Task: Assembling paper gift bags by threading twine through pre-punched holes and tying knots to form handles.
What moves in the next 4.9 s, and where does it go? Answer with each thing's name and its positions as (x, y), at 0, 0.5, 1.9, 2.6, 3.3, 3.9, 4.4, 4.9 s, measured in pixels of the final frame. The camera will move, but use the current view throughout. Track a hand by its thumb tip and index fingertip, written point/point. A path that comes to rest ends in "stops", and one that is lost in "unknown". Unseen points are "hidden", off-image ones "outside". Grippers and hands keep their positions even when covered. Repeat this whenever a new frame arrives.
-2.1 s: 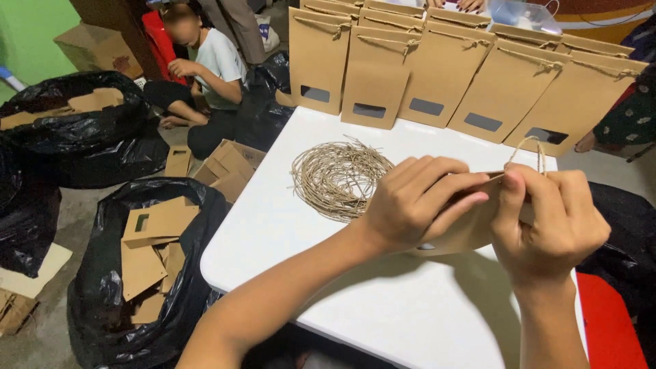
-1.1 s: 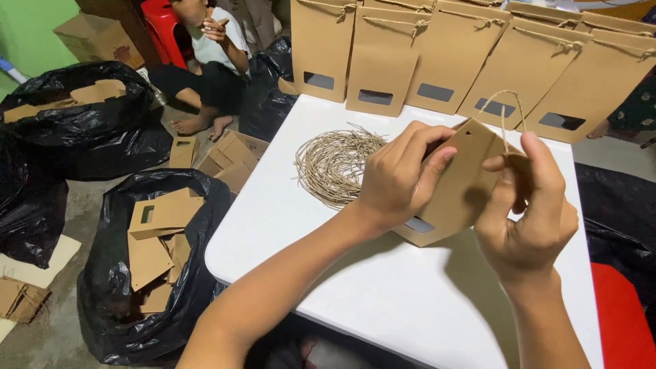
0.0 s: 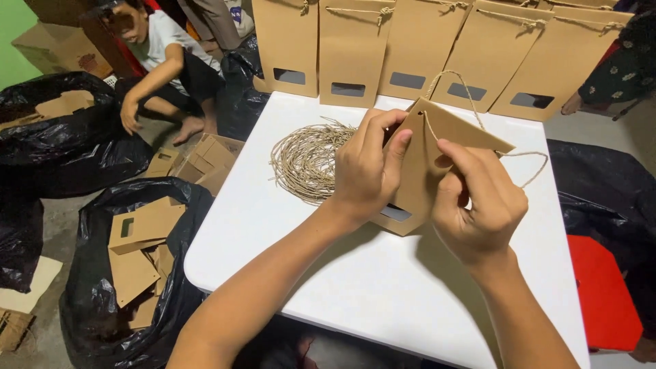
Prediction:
brown paper gift bag with window: (422, 169) (422, 173) (433, 193) (429, 189) (421, 190) (416, 198) (421, 197) (419, 202)
single strand of twine: (461, 80) (466, 82) (488, 98) (490, 94) (484, 91) (457, 96) (458, 91) (439, 121)
left hand: (404, 132)/(405, 117) (410, 138)/(410, 123) (430, 159)/(441, 130) (410, 156)/(427, 134) (417, 142)/(419, 140) (404, 154)/(407, 150) (403, 147)/(403, 143) (368, 135)/(367, 125)
right hand: (461, 162)/(438, 145) (458, 160)/(434, 144) (453, 147)/(459, 145) (466, 147)/(474, 133) (464, 152)/(465, 137) (460, 157)/(454, 145) (458, 156)/(454, 143) (450, 165)/(444, 154)

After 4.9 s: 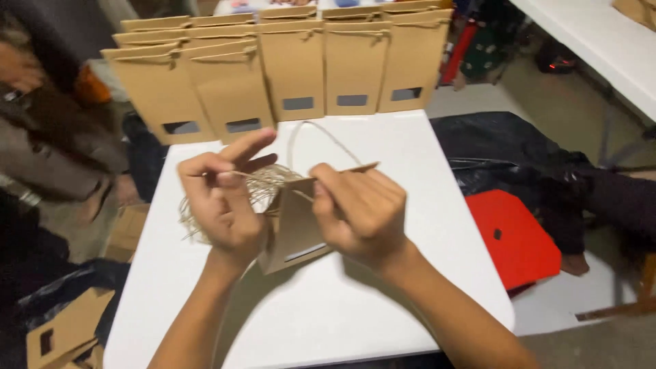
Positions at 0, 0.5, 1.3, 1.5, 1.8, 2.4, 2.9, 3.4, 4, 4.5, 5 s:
brown paper gift bag with window: (302, 223) (305, 220) (324, 216) (329, 209) (329, 210) (337, 207) (327, 204) (321, 206) (333, 207) stops
single strand of twine: (292, 149) (316, 157) (345, 152) (345, 156) (344, 153) (342, 156) (330, 160) (309, 162) (288, 175) (288, 180) (290, 181)
left hand: (222, 182)/(229, 170) (121, 142)/(133, 135) (303, 207)/(299, 179) (305, 194)/(298, 171) (308, 185)/(306, 173) (301, 174)/(305, 174) (294, 174)/(295, 173) (262, 168)/(260, 166) (193, 188)/(196, 195) (214, 180)/(205, 179) (219, 179)/(212, 179)
right hand: (318, 183)/(311, 175) (335, 176)/(329, 176) (371, 164)/(359, 170) (378, 155)/(365, 161) (377, 154)/(363, 159) (380, 156)/(366, 162) (375, 155)/(364, 157) (363, 157)/(355, 159) (363, 177)/(350, 171) stops

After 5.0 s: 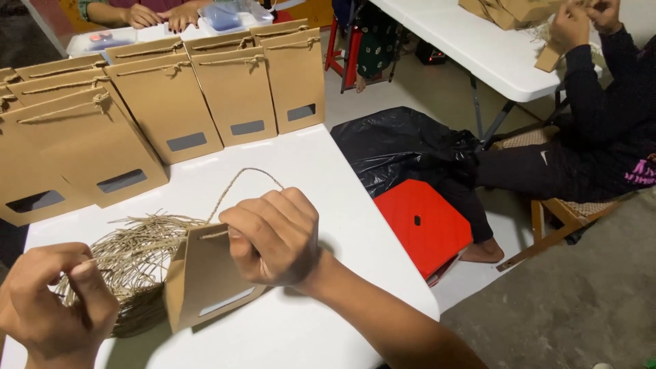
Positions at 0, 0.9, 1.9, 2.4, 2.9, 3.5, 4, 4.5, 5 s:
brown paper gift bag with window: (210, 275) (219, 269) (223, 264) (213, 275) (217, 269) (250, 236) (231, 253) (223, 252) (203, 284)
single strand of twine: (169, 244) (175, 244) (113, 243) (101, 252) (107, 244) (140, 203) (99, 227) (150, 226) (170, 247)
left hand: (80, 261)/(70, 262) (67, 286)/(63, 282) outside/(24, 316) outside/(4, 303) outside/(2, 297) (8, 226)/(21, 233) outside (13, 249)/outside (172, 265)/(180, 235)
right hand: (237, 236)/(226, 219) (225, 253)/(227, 226) (229, 235)/(230, 213) (223, 237)/(215, 225) (225, 233)/(221, 217) (257, 192)/(244, 182) (228, 200)/(228, 203) (223, 194)/(220, 204) (216, 230)/(209, 226)

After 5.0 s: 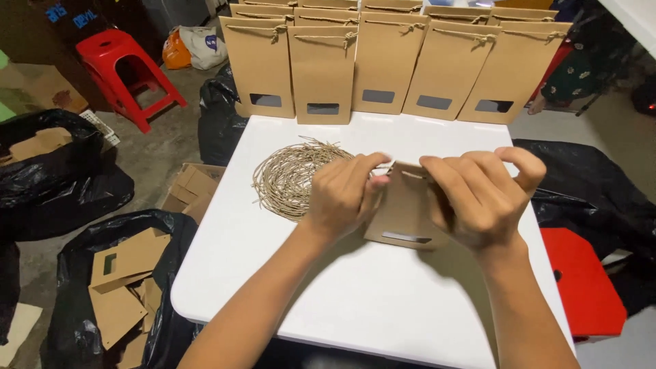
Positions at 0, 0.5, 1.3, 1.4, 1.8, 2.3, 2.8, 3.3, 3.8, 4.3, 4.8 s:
brown paper gift bag with window: (405, 207) (448, 185) (447, 180) (441, 188) (439, 189) (443, 187) (491, 208) (491, 187) (483, 179) (476, 178) (473, 173)
single strand of twine: (387, 167) (397, 137) (386, 129) (383, 137) (382, 135) (380, 131) (377, 152) (389, 186) (387, 189) (394, 192) (394, 189)
left hand: (384, 181)/(384, 164) (333, 141)/(326, 156) (316, 135)/(323, 135) (313, 136)/(320, 131) (309, 128)/(310, 128) (305, 124)/(310, 129) (360, 161)/(353, 161) (386, 185)/(381, 185) (390, 184)/(383, 184) (391, 187)/(387, 188) (392, 187)/(388, 188)
right hand: (444, 168)/(429, 164) (498, 137)/(486, 137) (488, 139)/(476, 137) (482, 140)/(472, 139) (477, 147)/(469, 145) (484, 139)/(475, 126) (400, 178)/(391, 153) (389, 185)/(387, 185) (391, 187)/(393, 189) (403, 191)/(401, 197) (402, 195)/(401, 198)

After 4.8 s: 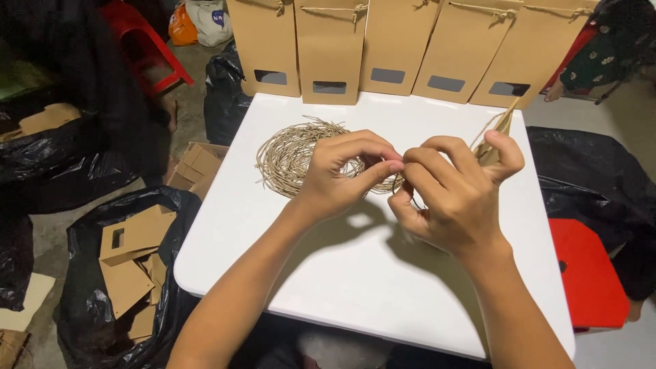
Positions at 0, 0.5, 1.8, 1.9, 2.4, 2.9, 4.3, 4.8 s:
brown paper gift bag with window: (489, 152) (492, 153) (507, 170) (512, 171) (498, 143) (517, 147) (509, 153) (519, 154)
left hand: (401, 165)/(397, 166) (393, 155)/(390, 160) (388, 159)/(382, 156) (387, 162)/(382, 160) (393, 177)/(394, 177) (391, 171)/(364, 156) (393, 169)/(387, 155) (399, 161)/(400, 159)
right hand: (412, 173)/(410, 177) (406, 168)/(408, 174) (401, 155)/(403, 165) (404, 160)/(401, 164) (401, 172)/(395, 177) (415, 173)/(399, 173) (406, 173)/(404, 164) (421, 161)/(423, 164)

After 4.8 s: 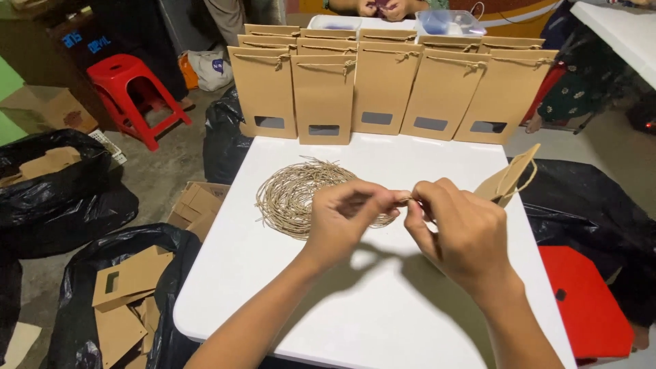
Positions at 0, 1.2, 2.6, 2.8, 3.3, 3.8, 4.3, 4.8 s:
brown paper gift bag with window: (498, 189) (491, 194) (480, 191) (481, 190) (483, 190) (490, 183) (496, 180) (495, 179)
single strand of twine: (406, 199) (387, 206) (401, 195) (402, 196) (393, 194) (400, 196) stops
left hand: (391, 198)/(392, 195) (394, 200)/(398, 200) (386, 192)/(390, 195) (389, 195)/(393, 198) (381, 189)/(386, 193) (389, 201)/(395, 197) (391, 203)/(386, 224) (390, 203)/(388, 224)
right hand: (412, 197)/(414, 200) (392, 209)/(383, 194) (408, 198)/(414, 198) (408, 198)/(414, 202) (411, 201)/(407, 195) (413, 195)/(412, 194) (417, 192)/(412, 198) (421, 187)/(413, 197)

